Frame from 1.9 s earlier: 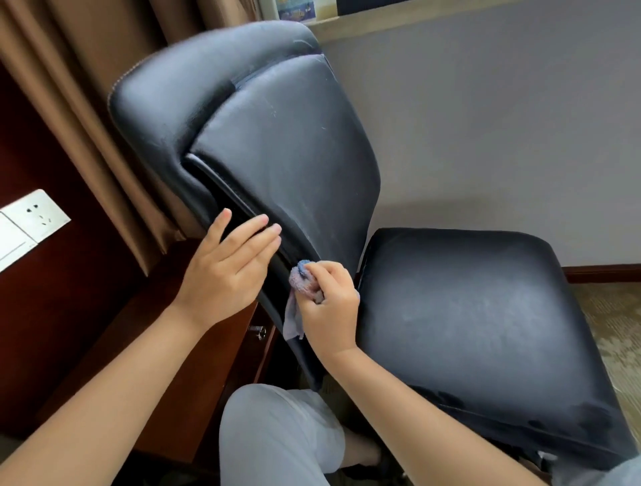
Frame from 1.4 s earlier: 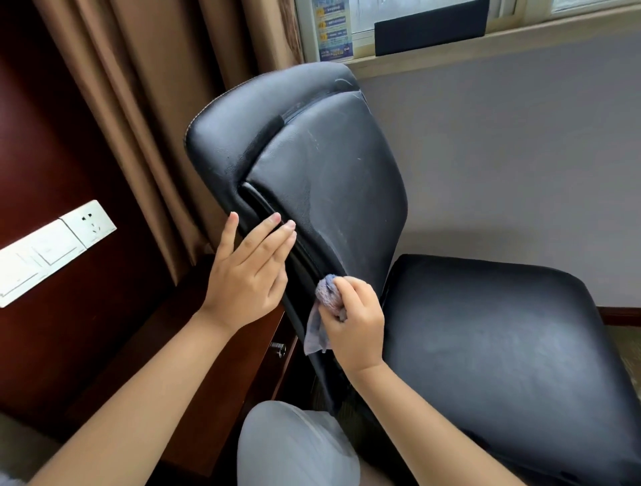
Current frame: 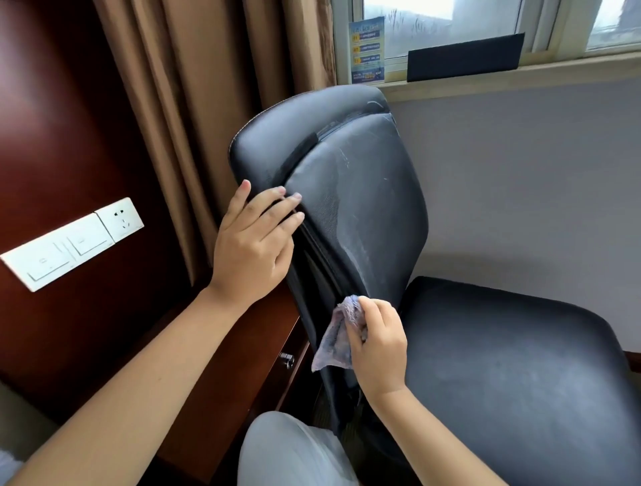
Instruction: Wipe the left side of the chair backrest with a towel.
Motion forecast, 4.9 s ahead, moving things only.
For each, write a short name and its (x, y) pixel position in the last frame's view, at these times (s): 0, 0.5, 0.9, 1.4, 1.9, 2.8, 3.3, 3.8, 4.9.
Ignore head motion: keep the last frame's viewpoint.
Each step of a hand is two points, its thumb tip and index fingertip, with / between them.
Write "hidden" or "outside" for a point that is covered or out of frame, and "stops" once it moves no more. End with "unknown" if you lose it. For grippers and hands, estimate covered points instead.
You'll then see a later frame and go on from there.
grey-blue towel: (339, 333) (321, 309) (331, 332) (328, 361) (337, 314) (357, 364) (347, 347) (354, 342) (353, 395)
left hand: (281, 217)/(296, 211) (284, 225)/(299, 216) (288, 228)/(301, 217) (294, 238)/(309, 230) (289, 235)/(306, 237) (312, 256)/(322, 266) (318, 267)/(330, 266) (319, 280)/(333, 268) (312, 302)/(341, 266)
right hand: (349, 312)/(352, 299) (334, 288)/(340, 272) (336, 316)/(335, 308) (327, 356)/(325, 334) (335, 323)/(332, 301) (362, 358)/(357, 343) (361, 333)/(364, 322) (360, 333)/(358, 332) (360, 384)/(362, 385)

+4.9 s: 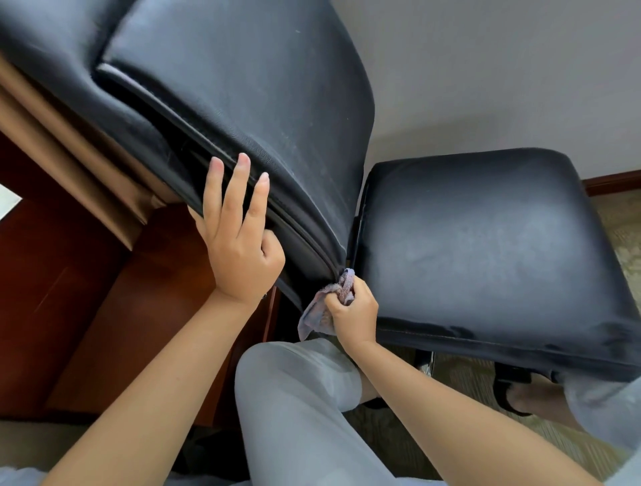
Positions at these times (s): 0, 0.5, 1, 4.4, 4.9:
grey-blue towel: (327, 305) (313, 315) (330, 312) (350, 339) (345, 338)
left hand: (240, 226)/(257, 168) (239, 221)/(266, 176) (250, 223)/(287, 194) unknown
right hand: (330, 293)/(333, 293) (319, 298)/(317, 298) (341, 300)/(345, 313) (342, 350)/(338, 330) (334, 355)/(324, 332)

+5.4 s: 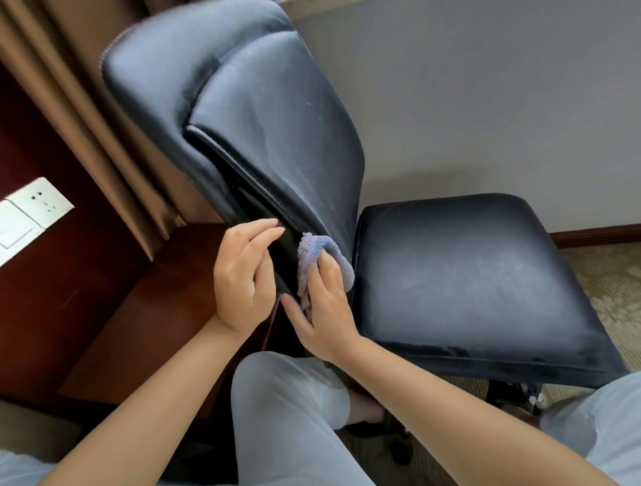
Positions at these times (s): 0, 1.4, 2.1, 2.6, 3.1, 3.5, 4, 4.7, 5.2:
grey-blue towel: (320, 263) (277, 231) (252, 186) (255, 170) (260, 159) (258, 150) (275, 105) (279, 107) (292, 105)
black leather swivel chair: (325, 210) (325, 210) (308, 194) (303, 178) (309, 162) (315, 159) (317, 151) (320, 153) (322, 149)
left hand: (260, 239)/(279, 224) (202, 176)/(180, 140) (162, 133)/(118, 100) (149, 92)/(107, 70) (151, 69)/(130, 49) (156, 70)/(137, 51) (159, 68)/(143, 49) (161, 68)/(135, 48) (162, 70)/(135, 49)
right hand: (287, 291)/(297, 255) (234, 165)/(226, 163) (205, 138)/(191, 116) (213, 119)/(195, 108) (213, 106)/(205, 85) (213, 113)/(205, 83) (225, 69)/(230, 66) (237, 80)/(224, 71) (257, 62)/(246, 44)

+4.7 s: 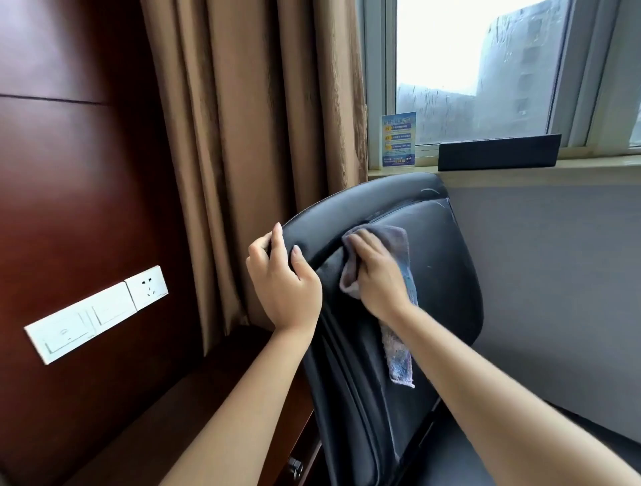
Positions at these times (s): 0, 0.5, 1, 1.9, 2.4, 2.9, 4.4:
grey-blue towel: (386, 293) (396, 283) (379, 285) (362, 319) (365, 307) (367, 322) (363, 407)
left hand: (293, 247)/(278, 226) (292, 246)/(277, 226) (291, 248)/(277, 227) (287, 249)/(281, 227) (283, 245)/(281, 224) (297, 242)/(284, 225) (318, 256)/(282, 228)
right hand: (353, 262)/(343, 247) (373, 241)/(366, 222) (339, 277)/(325, 261) (318, 282)/(308, 274) (334, 253)/(328, 245) (344, 275)/(337, 267) (372, 356)/(366, 347)

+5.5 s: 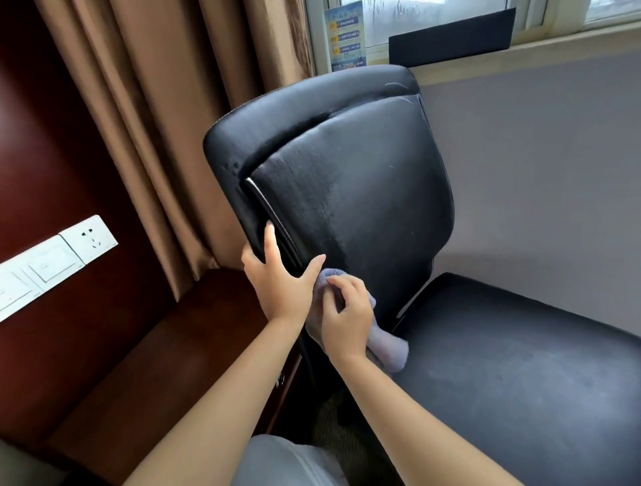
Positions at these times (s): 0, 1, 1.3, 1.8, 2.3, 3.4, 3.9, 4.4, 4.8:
grey-blue towel: (356, 321) (354, 356) (329, 382) (339, 362) (343, 270) (363, 166) (398, 135) (391, 151) (413, 115)
black leather swivel chair: (383, 261) (385, 260) (381, 255) (386, 260) (387, 259) (383, 221) (390, 209) (397, 210) (400, 205)
left hand: (323, 255)/(267, 220) (326, 258)/(269, 227) (326, 258)/(269, 227) (303, 244)/(266, 222) (255, 207)/(266, 203) (298, 138)/(295, 120) (326, 121)/(311, 100) (334, 118)/(321, 97) (332, 119)/(320, 99)
right hand: (331, 287)/(325, 280) (357, 330)/(343, 327) (354, 333)/(331, 341) (346, 313)/(339, 322) (303, 240)/(303, 219) (337, 110)/(330, 109) (351, 113)/(342, 113) (367, 115)/(350, 107) (359, 114)/(348, 110)

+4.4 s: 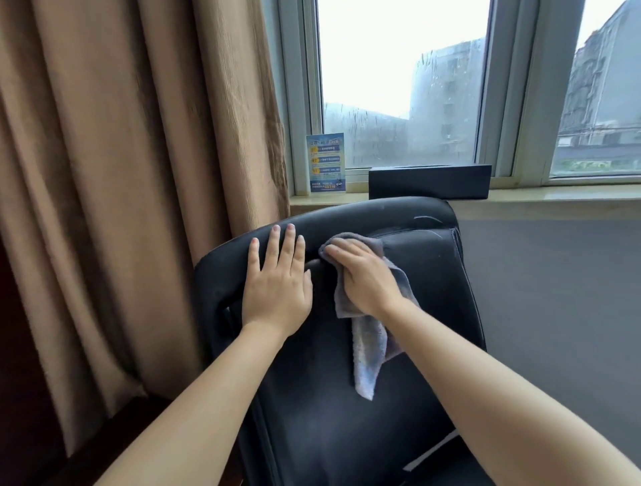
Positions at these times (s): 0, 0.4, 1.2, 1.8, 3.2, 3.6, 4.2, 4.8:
grey-blue towel: (371, 309) (396, 271) (383, 301) (397, 298) (445, 281) (429, 280) (435, 274) (419, 286)
black leather swivel chair: (379, 399) (382, 390) (382, 389) (381, 387) (386, 384) stops
left hand: (305, 269)/(292, 239) (302, 268)/(291, 240) (312, 267)/(297, 238) (318, 268)/(307, 239) (328, 267)/(321, 242) stops
right hand: (344, 264)/(325, 251) (335, 261)/(323, 253) (354, 254)/(340, 245) (380, 244)/(366, 234) (427, 239)/(414, 231) (422, 235)/(425, 214) (431, 226)/(450, 218) (409, 234)/(399, 223)

